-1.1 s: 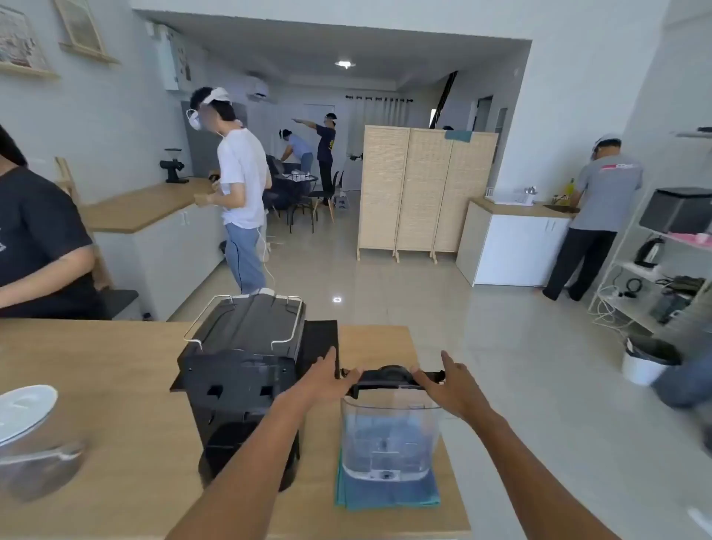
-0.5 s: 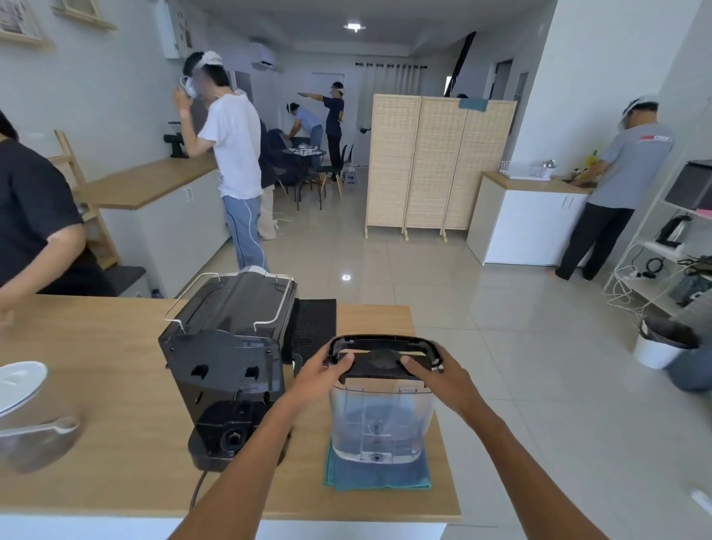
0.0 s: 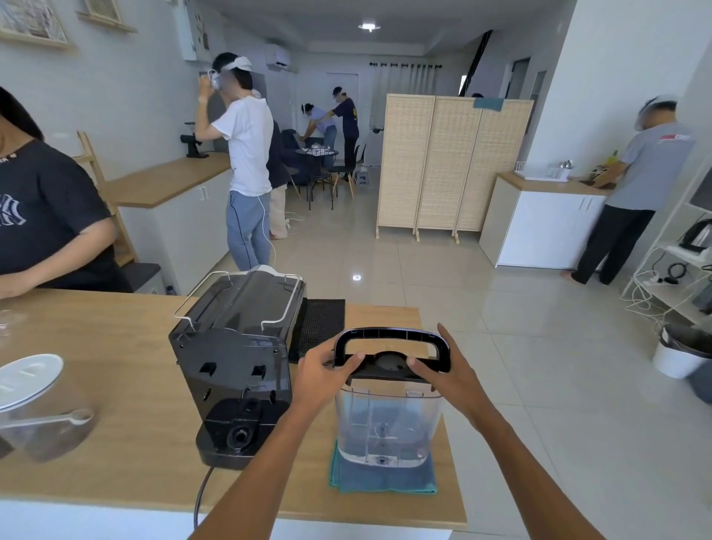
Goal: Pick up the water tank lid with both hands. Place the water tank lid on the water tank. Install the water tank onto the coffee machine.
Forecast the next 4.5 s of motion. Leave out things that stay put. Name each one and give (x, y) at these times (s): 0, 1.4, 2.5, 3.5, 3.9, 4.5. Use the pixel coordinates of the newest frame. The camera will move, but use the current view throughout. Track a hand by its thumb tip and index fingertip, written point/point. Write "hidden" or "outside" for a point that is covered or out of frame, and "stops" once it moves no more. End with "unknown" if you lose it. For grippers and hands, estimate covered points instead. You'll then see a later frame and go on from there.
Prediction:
black water tank lid: (390, 360) (394, 367) (391, 373) (277, 344) (212, 336) (210, 333)
clear plastic water tank: (386, 423) (386, 423) (387, 426) (278, 412) (217, 399) (213, 397)
left hand: (362, 356)/(357, 336) (353, 349)/(343, 325) (367, 394)/(338, 343) (231, 372)/(201, 319) (172, 361)/(149, 309) (173, 352)/(149, 302)
right hand: (408, 357)/(433, 325) (431, 356)/(442, 330) (409, 407)/(441, 352) (301, 385)/(346, 321) (227, 370)/(282, 308) (226, 367)/(275, 313)

